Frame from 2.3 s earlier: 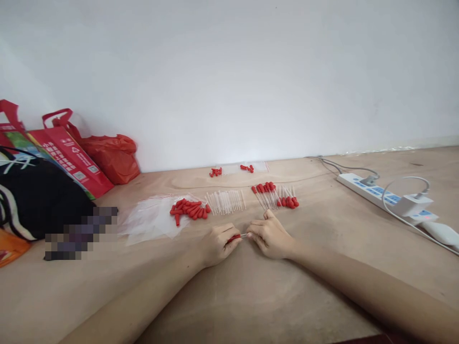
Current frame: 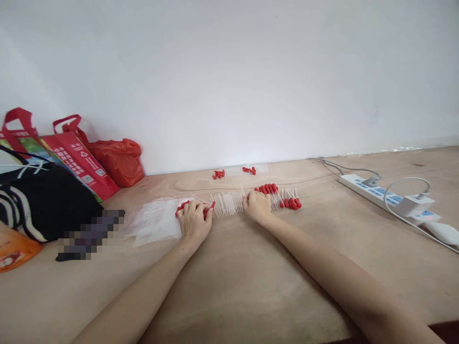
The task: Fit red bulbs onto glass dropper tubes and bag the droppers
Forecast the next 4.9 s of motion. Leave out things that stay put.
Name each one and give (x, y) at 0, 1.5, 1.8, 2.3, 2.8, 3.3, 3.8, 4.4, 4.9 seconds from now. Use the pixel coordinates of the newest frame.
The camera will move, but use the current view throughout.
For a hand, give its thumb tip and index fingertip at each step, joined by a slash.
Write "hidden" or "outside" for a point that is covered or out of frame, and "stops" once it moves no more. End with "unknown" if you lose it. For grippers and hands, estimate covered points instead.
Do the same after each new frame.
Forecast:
red rubber bulb: (212, 205) (238, 222) (240, 225) (242, 231) (241, 234) (242, 222) (264, 191) hidden hidden
glass dropper tube: (244, 199) (253, 222) (252, 225) (253, 230) (252, 233) (255, 226) hidden hidden hidden
left hand: (211, 209)/(208, 210) (240, 225)/(241, 225) (242, 227)/(244, 227) (245, 231)/(246, 235) (247, 235)/(247, 240) (240, 227)/(241, 219) (235, 228)/(233, 229) (214, 213)/(208, 213) (213, 213)/(210, 214)
right hand: (246, 198)/(249, 200) (261, 226)/(257, 226) (261, 228)/(257, 229) (262, 230)/(256, 232) (257, 232)/(258, 239) (260, 228)/(260, 231) (265, 196)/(265, 195) (251, 201)/(253, 204) (253, 200)/(255, 201)

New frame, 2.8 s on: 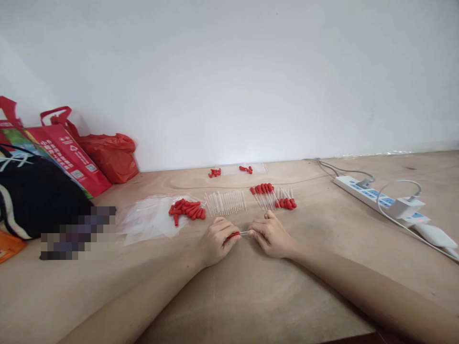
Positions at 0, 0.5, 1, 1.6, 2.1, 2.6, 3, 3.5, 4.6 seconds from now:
red rubber bulb: (235, 234) (236, 222) (260, 190) hidden hidden hidden hidden hidden hidden
red rubber bulb: hidden hidden hidden (200, 212) (207, 209) (228, 228) (230, 225) (234, 230) (234, 238)
glass dropper tube: hidden hidden hidden hidden (244, 195) (257, 213) (248, 223) (247, 228) (246, 236)
left hand: (241, 235)/(240, 239) (234, 227)/(236, 218) (229, 228)/(227, 229) (208, 212)/(202, 212) (207, 212)/(204, 212) (233, 235)/(233, 225) (232, 227)/(233, 228) (238, 232)/(239, 233) (240, 239)/(240, 243)
right hand: (251, 232)/(252, 239) (254, 228)/(254, 231) (260, 196)/(261, 195) (246, 200)/(248, 204) (248, 200)/(251, 200) (268, 219)/(257, 215) (257, 227)/(251, 227) (254, 231)/(247, 230) (250, 236)/(254, 243)

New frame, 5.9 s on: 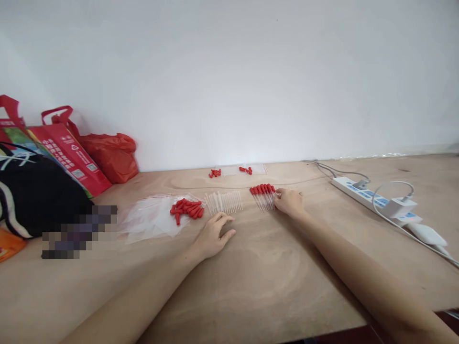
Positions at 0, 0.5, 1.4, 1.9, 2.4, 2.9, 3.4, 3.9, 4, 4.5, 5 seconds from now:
red rubber bulb: hidden hidden (198, 206) (236, 222) (236, 229) (238, 235) (236, 228) (266, 190) (265, 190) hidden hidden
glass dropper tube: hidden hidden (244, 200) (249, 222) (248, 228) (249, 233) (246, 229) hidden hidden hidden hidden
left hand: (233, 231)/(236, 223) (212, 211)/(208, 207) (201, 208)/(199, 209) (233, 225)/(240, 224) (237, 230)/(241, 232) (241, 236)/(244, 239) (237, 228)/(240, 227) (227, 225)/(224, 227) (227, 225)/(222, 228) (205, 216)/(200, 213) (207, 213)/(205, 214)
right hand: (278, 197)/(275, 195) (249, 202)/(252, 204) (252, 207)/(249, 207) (260, 225)/(254, 226) (257, 229)/(252, 231) (256, 232)/(256, 237) (252, 232)/(255, 236) (267, 194)/(266, 194) (265, 194)/(265, 195) (238, 197)/(241, 196) (238, 196)/(239, 197)

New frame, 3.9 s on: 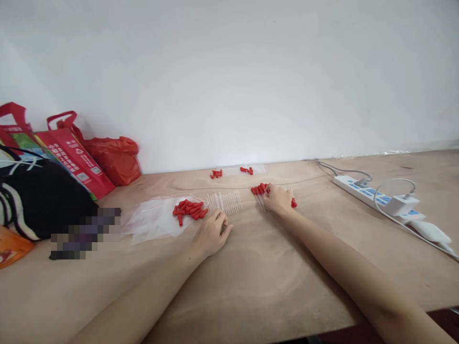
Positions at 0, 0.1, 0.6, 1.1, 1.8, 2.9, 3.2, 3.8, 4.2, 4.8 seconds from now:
red rubber bulb: hidden hidden (204, 213) (211, 211) (232, 225) (237, 233) (238, 236) (238, 239) (234, 226) (248, 190)
glass dropper tube: hidden hidden hidden (236, 198) (251, 221) (248, 232) (248, 236) (247, 237) (244, 225) (255, 200)
left hand: (229, 225)/(227, 227) (229, 225)/(225, 228) (207, 216)/(202, 214) (210, 213)/(207, 215) (232, 226)/(235, 229) (239, 233)/(242, 238) (241, 236)/(242, 240) (242, 239)/(244, 242) (237, 227)/(238, 229) (219, 221)/(217, 214)
right hand: (268, 194)/(267, 194) (267, 194)/(267, 195) (240, 197)/(243, 196) (239, 196)/(241, 197) (258, 224)/(253, 224) (256, 233)/(252, 235) (254, 236)/(256, 242) (249, 236)/(254, 247) (251, 225)/(251, 231) (257, 204)/(259, 210)

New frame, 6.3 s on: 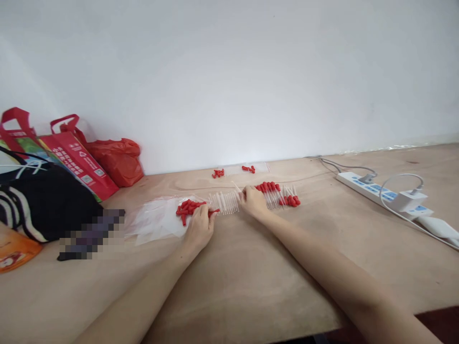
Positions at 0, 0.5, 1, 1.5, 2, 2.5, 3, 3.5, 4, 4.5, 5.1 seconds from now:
red rubber bulb: (214, 212) (236, 221) (237, 223) (240, 229) (239, 229) (240, 232) (239, 226) (254, 187) hidden hidden hidden
glass dropper tube: (237, 188) (253, 218) (250, 223) (251, 227) (250, 228) (250, 230) (250, 228) hidden hidden hidden hidden
red rubber bulb: hidden hidden hidden hidden hidden hidden hidden hidden (197, 209) (198, 204) (237, 224)
glass dropper tube: hidden hidden hidden hidden hidden hidden hidden hidden hidden (236, 200) (259, 217)
left hand: (214, 212)/(214, 213) (237, 224)/(241, 223) (240, 226)/(242, 225) (241, 229)/(244, 231) (242, 230)/(243, 233) (244, 232)/(245, 235) (240, 228)/(242, 224) (208, 212)/(205, 207) (201, 211)/(200, 209) (201, 204)/(200, 204) (240, 227)/(241, 226)
right hand: (242, 194)/(243, 195) (264, 221)/(256, 219) (259, 225)/(253, 224) (263, 225)/(252, 225) (259, 227)/(254, 229) (254, 230)/(254, 236) (256, 231)/(255, 233) (258, 194)/(259, 192) (243, 196)/(245, 198) (241, 202)/(240, 198) (265, 222)/(260, 221)

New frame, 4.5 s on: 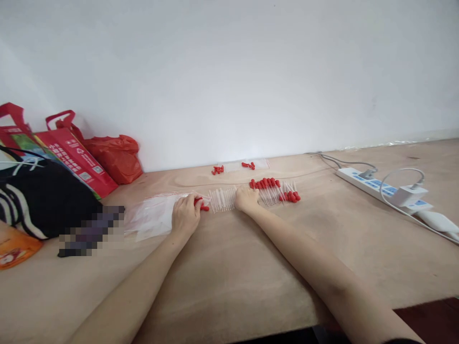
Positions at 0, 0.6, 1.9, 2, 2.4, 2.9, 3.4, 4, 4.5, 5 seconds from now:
red rubber bulb: (197, 200) (237, 219) (239, 225) (239, 226) (240, 227) (260, 184) hidden hidden hidden hidden
glass dropper tube: (235, 196) (259, 213) (249, 223) (249, 225) (249, 225) hidden hidden hidden hidden hidden
red rubber bulb: hidden hidden hidden hidden hidden (205, 208) (204, 207) (213, 206) (226, 217) (236, 218)
glass dropper tube: hidden hidden hidden hidden hidden hidden hidden (233, 197) (256, 205) (250, 215)
left hand: (201, 201)/(200, 200) (240, 223)/(241, 222) (242, 226)/(241, 229) (242, 227)/(243, 231) (242, 227)/(244, 230) (209, 209)/(208, 203) (206, 208)/(204, 207) (217, 209)/(218, 200) (230, 219)/(231, 211) (238, 221)/(242, 218)
right hand: (241, 198)/(240, 194) (265, 217)/(260, 217) (258, 223)/(254, 226) (257, 224)/(255, 228) (252, 225)/(255, 232) (262, 191)/(262, 197) (247, 192)/(248, 193) (233, 199)/(235, 199) (263, 211)/(259, 211) (259, 218)/(255, 218)

